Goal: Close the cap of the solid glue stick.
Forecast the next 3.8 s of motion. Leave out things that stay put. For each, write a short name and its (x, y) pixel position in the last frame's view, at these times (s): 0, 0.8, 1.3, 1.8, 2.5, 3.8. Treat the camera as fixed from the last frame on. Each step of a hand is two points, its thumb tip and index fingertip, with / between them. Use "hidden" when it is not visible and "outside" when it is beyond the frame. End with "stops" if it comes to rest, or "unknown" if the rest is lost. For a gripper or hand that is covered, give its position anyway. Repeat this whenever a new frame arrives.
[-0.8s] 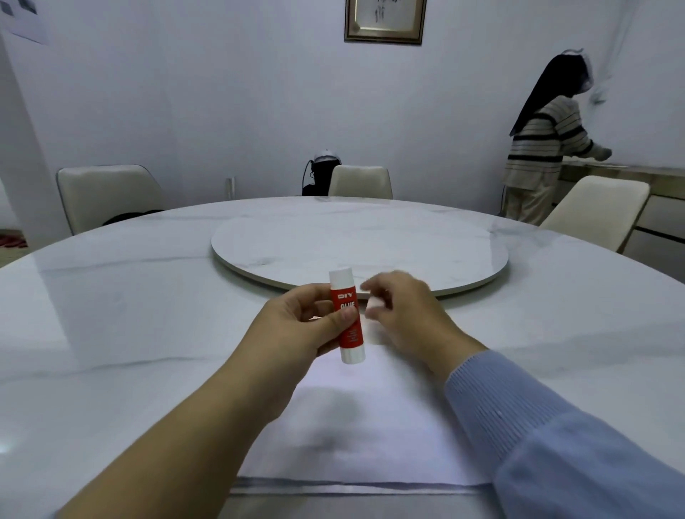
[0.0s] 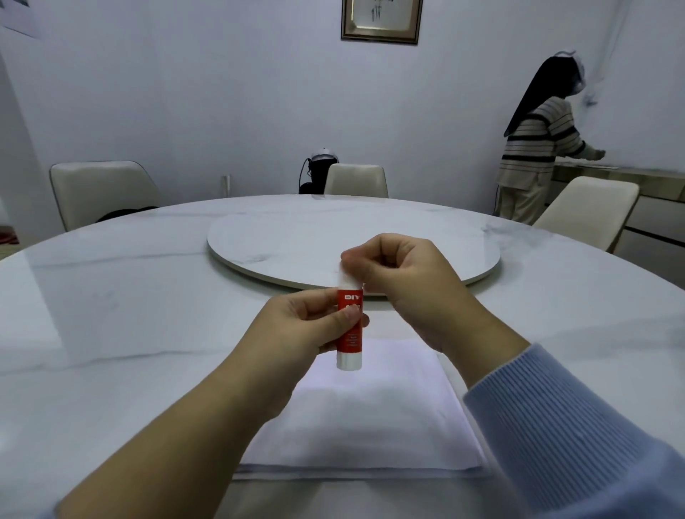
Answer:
red and white glue stick: (350, 324) (354, 320) (358, 322) (355, 325) (350, 323) (343, 312)
left hand: (355, 308)/(362, 295) (356, 302)/(373, 294) (362, 305)/(379, 299) (358, 305)/(375, 297) (352, 303)/(366, 295) (321, 307)/(341, 290)
right hand: (341, 254)/(342, 261) (354, 256)/(340, 241) (363, 247)/(334, 242) (349, 262)/(337, 251) (351, 260)/(342, 253) (338, 284)/(338, 258)

